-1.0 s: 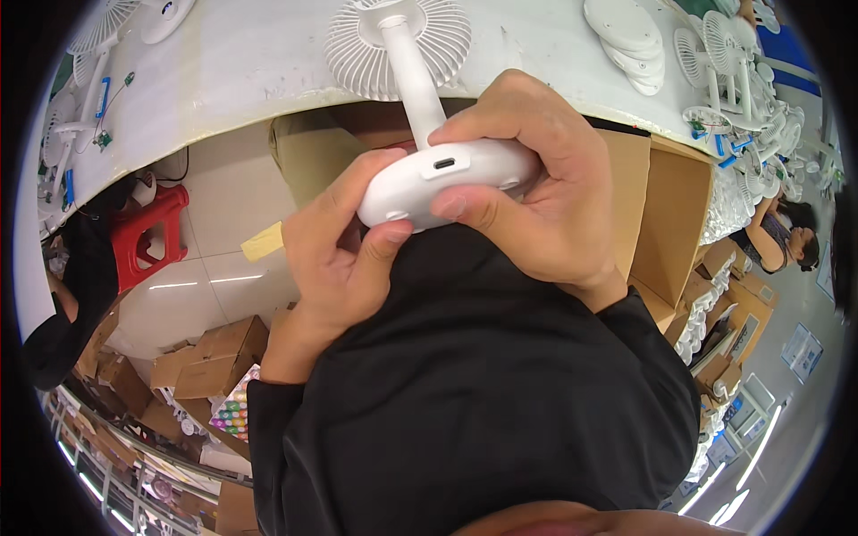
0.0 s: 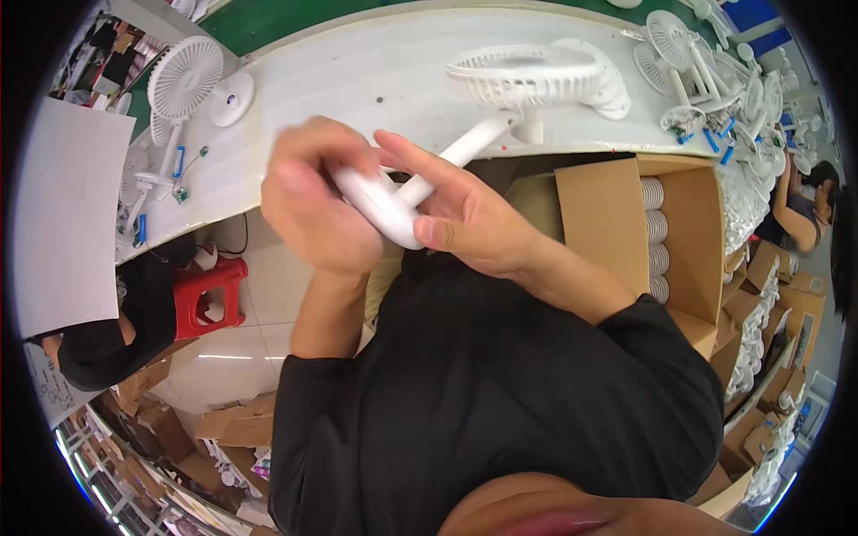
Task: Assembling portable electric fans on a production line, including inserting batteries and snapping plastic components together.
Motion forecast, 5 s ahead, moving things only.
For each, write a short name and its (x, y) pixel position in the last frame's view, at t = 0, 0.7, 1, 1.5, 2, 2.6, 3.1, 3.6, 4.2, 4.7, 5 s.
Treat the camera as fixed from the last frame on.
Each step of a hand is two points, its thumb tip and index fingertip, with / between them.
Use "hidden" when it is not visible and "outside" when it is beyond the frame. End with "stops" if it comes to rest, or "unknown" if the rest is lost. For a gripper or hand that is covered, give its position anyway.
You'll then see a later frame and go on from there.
white fan with closed base: (436, 172) (444, 161) (440, 144) (453, 155) (467, 158) (444, 9) outside outside stops
white fan with open base and dangling battery: hidden hidden hidden hidden hidden outside outside outside (423, 69) (408, 205) (399, 190)
left hand: (308, 152)/(366, 165) (290, 145)/(355, 168) (318, 169)/(385, 193) (309, 167)/(385, 173) (303, 170)/(382, 166) (362, 65)/(374, 58) (356, 95)/(337, 81) (347, 105)/(330, 90) (394, 111)/(367, 76) (399, 165)/(373, 142) (405, 150)/(387, 142)
right hand: (410, 231)/(372, 159) (400, 254)/(371, 137) (400, 254)/(367, 149) (412, 272)/(376, 125) (422, 280)/(384, 138) (458, 91)/(448, 43) outside outside (435, 65)/(445, 59) (440, 140)/(447, 129) (449, 137)/(451, 110)

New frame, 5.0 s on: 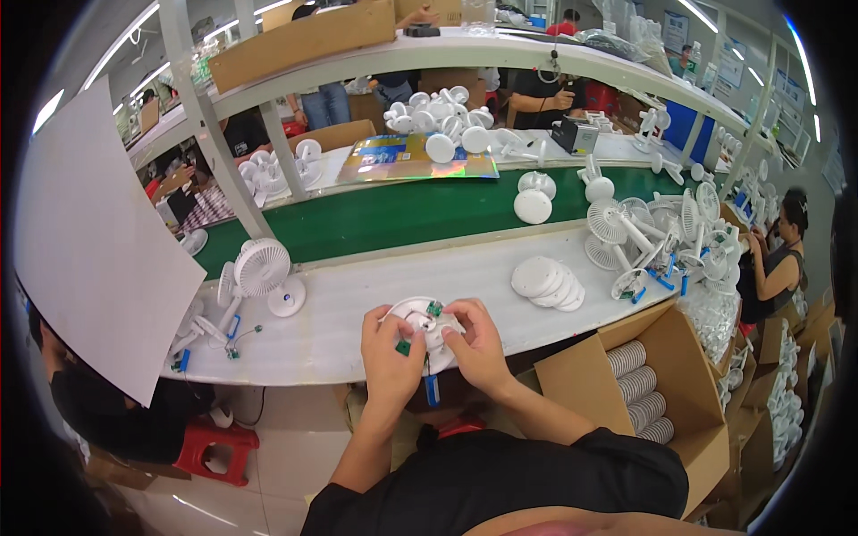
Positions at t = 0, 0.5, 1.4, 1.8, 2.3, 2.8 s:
left hand: (421, 337)/(410, 332) (411, 330)/(410, 316) (416, 331)/(420, 312) (421, 335)/(425, 314) (434, 338)/(432, 320) (428, 334)/(421, 329)
right hand: (449, 327)/(449, 309) (458, 334)/(441, 311) (460, 338)/(445, 334) (451, 321)/(441, 316) (440, 327)/(440, 323) (424, 326)/(420, 321)

